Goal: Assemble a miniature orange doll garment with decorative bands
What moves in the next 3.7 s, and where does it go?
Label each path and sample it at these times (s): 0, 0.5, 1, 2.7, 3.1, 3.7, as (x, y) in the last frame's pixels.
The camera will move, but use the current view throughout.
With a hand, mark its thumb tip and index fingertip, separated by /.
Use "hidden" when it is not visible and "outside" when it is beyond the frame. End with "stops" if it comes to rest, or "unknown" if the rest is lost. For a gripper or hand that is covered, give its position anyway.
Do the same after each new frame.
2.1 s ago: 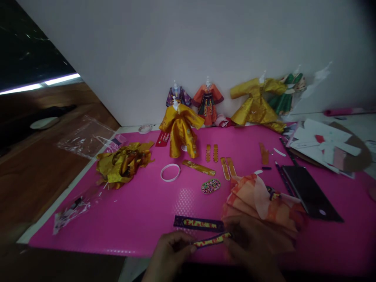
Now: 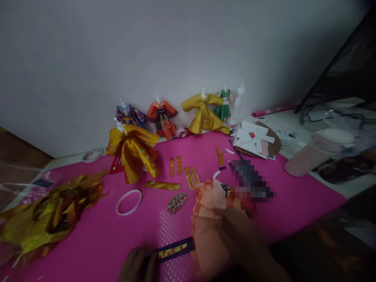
narrow purple band with yellow and red pattern: (226, 190) (226, 190) (216, 204) (184, 267) (174, 266) (172, 254)

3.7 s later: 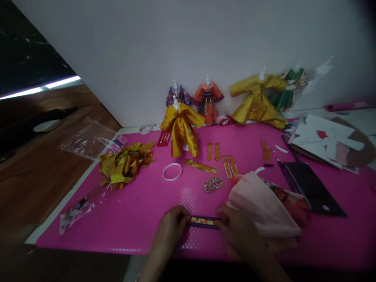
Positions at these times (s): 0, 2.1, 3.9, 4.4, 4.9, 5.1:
narrow purple band with yellow and red pattern: (204, 222) (230, 212) (208, 223) (212, 226) (208, 222) (204, 223)
left hand: (188, 217)/(189, 222) (227, 230)/(225, 228) (193, 221)/(191, 228) (196, 227)/(191, 230) (195, 219)/(189, 223) (189, 218)/(189, 220)
right hand: (219, 222)/(213, 216) (232, 220)/(229, 222) unknown

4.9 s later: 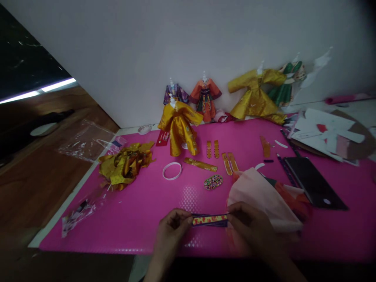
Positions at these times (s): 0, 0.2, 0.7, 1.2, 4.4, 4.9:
wide dark purple fabric band: (203, 222) (203, 222) (203, 222) (202, 218) (170, 241) (159, 244)
narrow purple band with yellow and red pattern: (210, 219) (206, 220) (204, 219) (203, 220) (203, 224) (201, 223)
left hand: (196, 217)/(190, 221) (190, 216)/(190, 218) (188, 215)/(190, 217) (183, 214)/(185, 219) (176, 222)/(178, 222) (191, 225)/(199, 227)

